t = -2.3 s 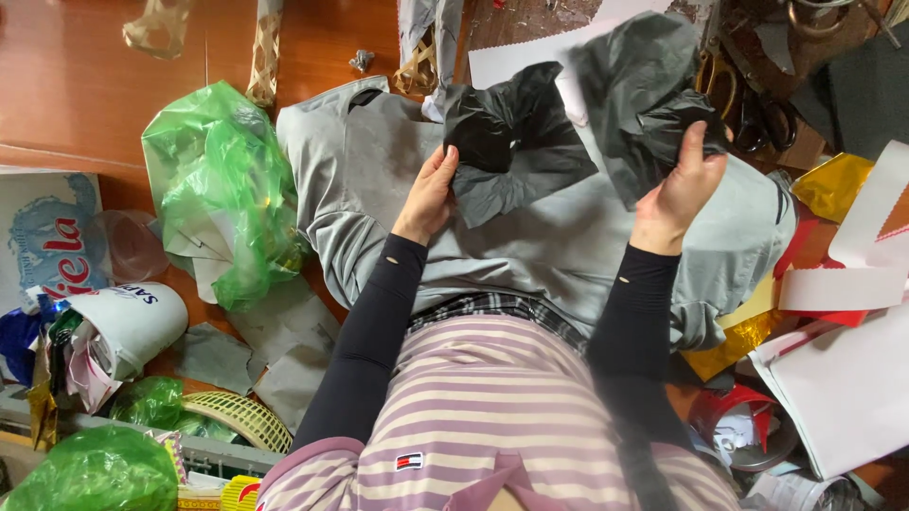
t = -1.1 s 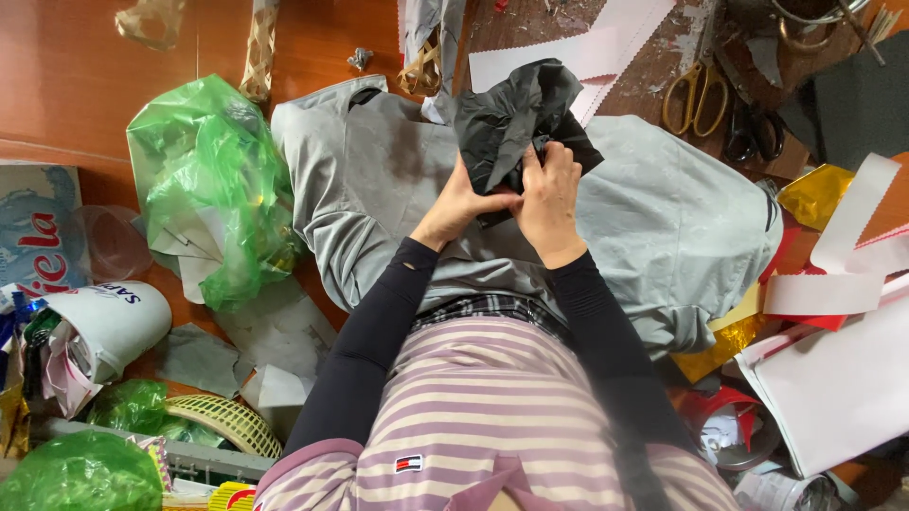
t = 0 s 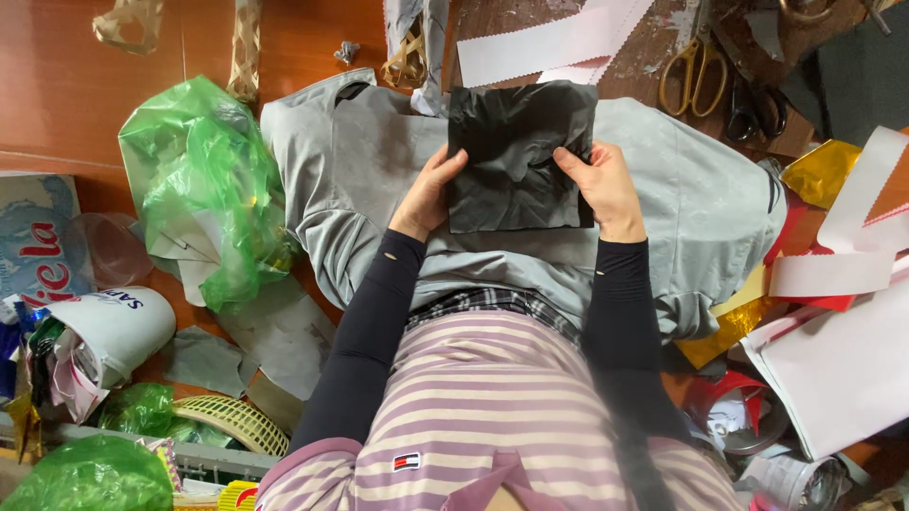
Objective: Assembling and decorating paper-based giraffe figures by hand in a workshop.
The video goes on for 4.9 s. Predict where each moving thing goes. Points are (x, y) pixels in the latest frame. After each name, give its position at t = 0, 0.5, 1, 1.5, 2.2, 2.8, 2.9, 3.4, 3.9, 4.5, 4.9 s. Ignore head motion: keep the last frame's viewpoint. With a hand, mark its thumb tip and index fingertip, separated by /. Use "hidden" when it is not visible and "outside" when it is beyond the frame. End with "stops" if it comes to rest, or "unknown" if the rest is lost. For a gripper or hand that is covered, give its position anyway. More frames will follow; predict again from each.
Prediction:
black paper sheets: (520, 156) (520, 157) (519, 145) (519, 150) (508, 158) (479, 161) (484, 163) (471, 177) (538, 148) (618, 113) hidden
left hand: (464, 157)/(477, 139) (458, 147)/(476, 139) (454, 150)/(467, 131) (465, 170)/(469, 142) (458, 165)/(463, 159) (462, 158)/(481, 165) (460, 152)/(483, 161) (477, 175)/(486, 164) (526, 267)/(537, 268) (241, 260)/(245, 256) (255, 305)/(222, 305)
right hand: (558, 150)/(554, 155) (571, 140)/(566, 125) (545, 164)/(547, 140) (548, 160)/(554, 137) (550, 156)/(552, 129) (472, 169)/(493, 152) (481, 160)/(499, 154) (474, 184)/(477, 162) (599, 119)/(587, 113) (617, 73)/(601, 74) (646, 69)/(646, 47)

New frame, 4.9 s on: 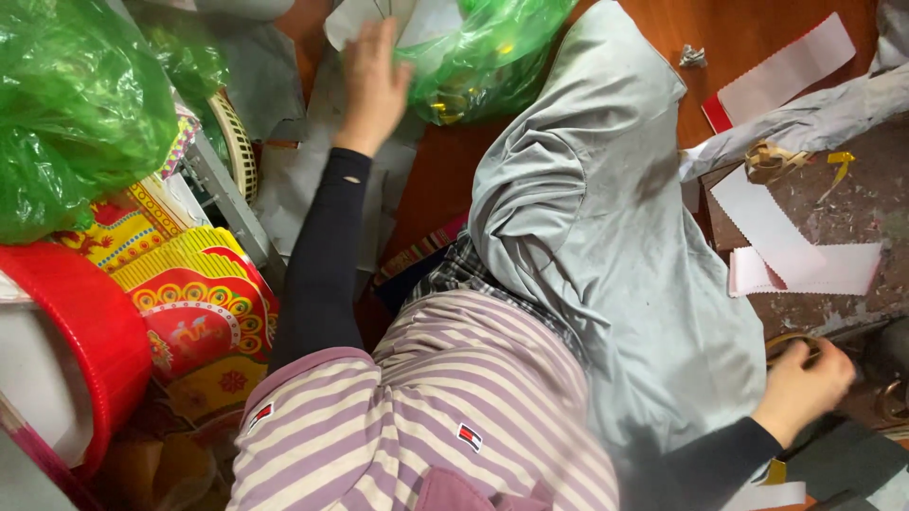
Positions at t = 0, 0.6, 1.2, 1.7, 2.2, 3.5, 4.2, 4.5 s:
green plastic bag of paper scraps: (480, 57) (492, 45) (501, 37) (501, 37) (501, 37) (502, 41) (498, 44) (507, 46)
stack of white paper scraps: (405, 20) (405, 20) (414, 32) (412, 25) (412, 16) (431, 12) (411, 14) (416, 23)
left hand: (406, 66)/(392, 25) (471, 133)/(482, 85) (409, 67)/(408, 56) (372, 57)/(344, 45) (426, 44)/(408, 13) (447, 34)/(456, 17) (457, 76)/(454, 41) (492, 131)/(498, 106)
right hand: (804, 354)/(823, 348) (734, 316)/(749, 306) (735, 314)/(751, 304) (737, 310)/(752, 300) (732, 307)/(748, 296) (731, 311)/(743, 304) stops

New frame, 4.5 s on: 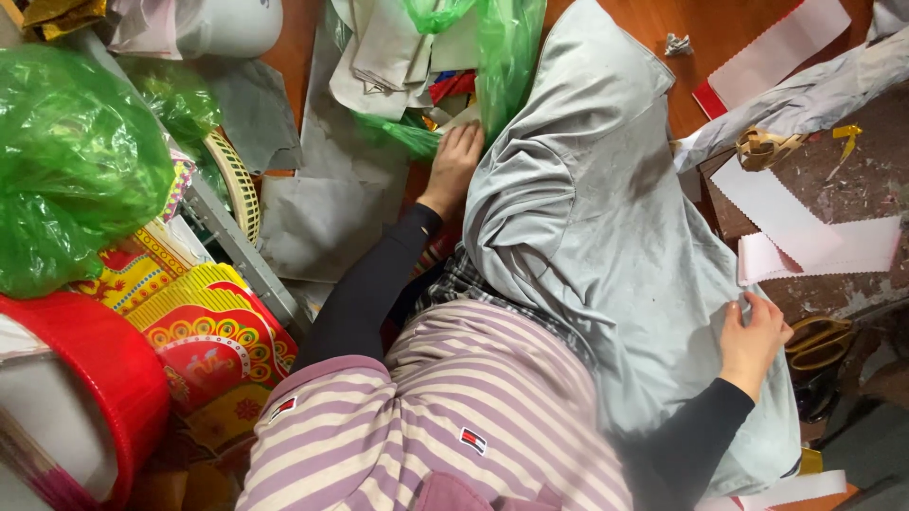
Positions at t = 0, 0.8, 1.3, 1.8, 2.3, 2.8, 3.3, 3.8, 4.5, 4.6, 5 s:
green plastic bag of paper scraps: (483, 68) (483, 66) (487, 62) (483, 58) (482, 45) (476, 40) (494, 43) stops
stack of white paper scraps: (386, 57) (386, 57) (386, 57) (386, 57) (396, 46) (388, 46) (399, 17) (426, 25) hidden hidden hidden
gold foil and white paper strips: hidden hidden hidden hidden hidden hidden hidden outside (504, 13) (489, 19) (470, 48)
left hand: (476, 150)/(480, 125) (464, 163)/(464, 139) (491, 142)/(490, 125) (444, 117)/(446, 68) (465, 109)/(453, 75) (450, 102)/(441, 92) (400, 47)/(396, 52) (402, 1)/(396, 9) outside outside outside

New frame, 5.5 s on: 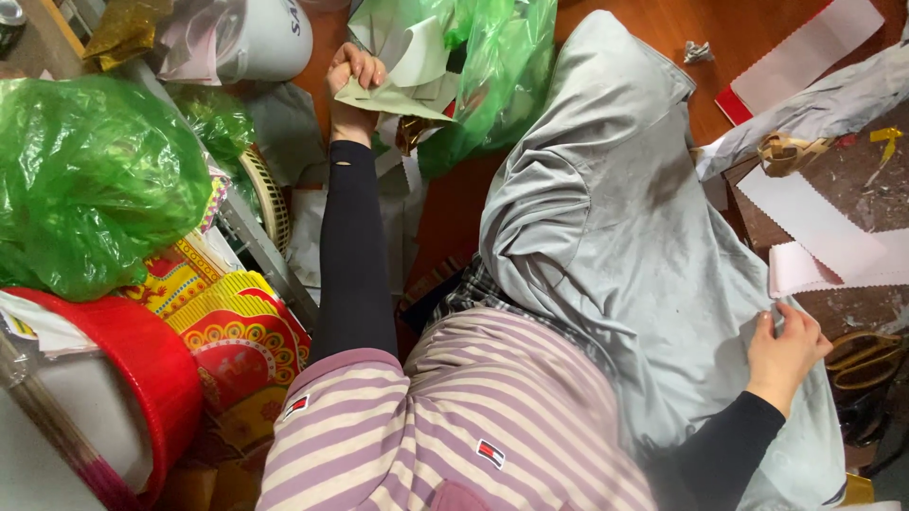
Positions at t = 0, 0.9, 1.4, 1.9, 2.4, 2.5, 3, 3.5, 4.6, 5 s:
green plastic bag of paper scraps: (490, 78) (490, 78) (501, 62) (501, 72) (501, 72) (501, 72) (501, 72) (501, 72) (492, 56) (488, 50)
stack of white paper scraps: (416, 54) (416, 54) (416, 54) (414, 56) (421, 56) (420, 50) (427, 75) (443, 96) (422, 67) (415, 57)
olive-grey paper sheet: (398, 98) (323, 108) stops
left hand: (361, 62)/(354, 69) (286, 77)/(288, 73) (488, 109)/(490, 95) (403, 64)/(404, 64) (388, 51)/(381, 14) (376, 14)/(375, 1) (401, 80)/(418, 45) (420, 98)/(447, 68) unknown

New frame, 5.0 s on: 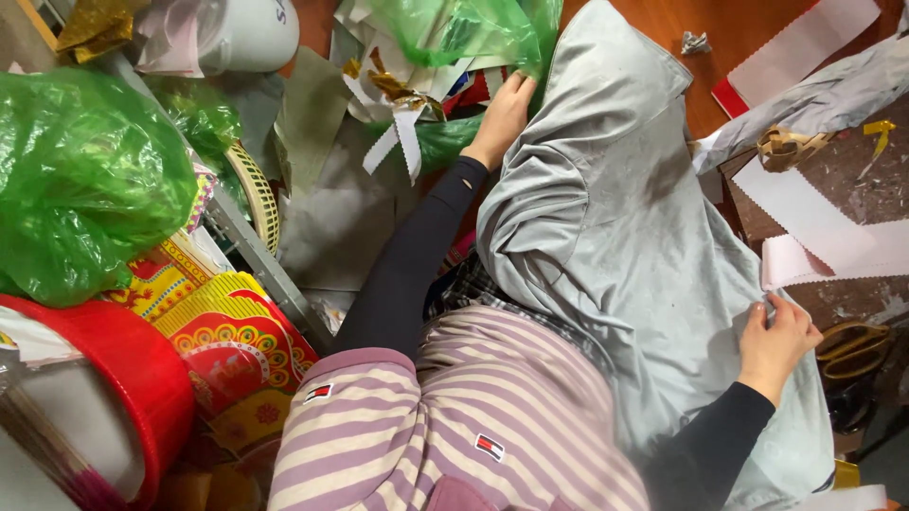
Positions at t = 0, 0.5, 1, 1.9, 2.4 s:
green plastic bag of paper scraps: (476, 60) (491, 74) (513, 55) stops
white paper with black cutouts: (462, 48) (466, 57) (407, 61) (607, 184) (593, 190)
left hand: (522, 96)/(534, 75) (456, 81)/(454, 68) (402, 18)/(401, 31) (656, 289)/(658, 281) (662, 275)/(699, 213)
right hand: (758, 309)/(768, 299) (762, 311)/(771, 303) (758, 311)/(768, 303) (662, 263)/(651, 257) (667, 261)/(654, 261)

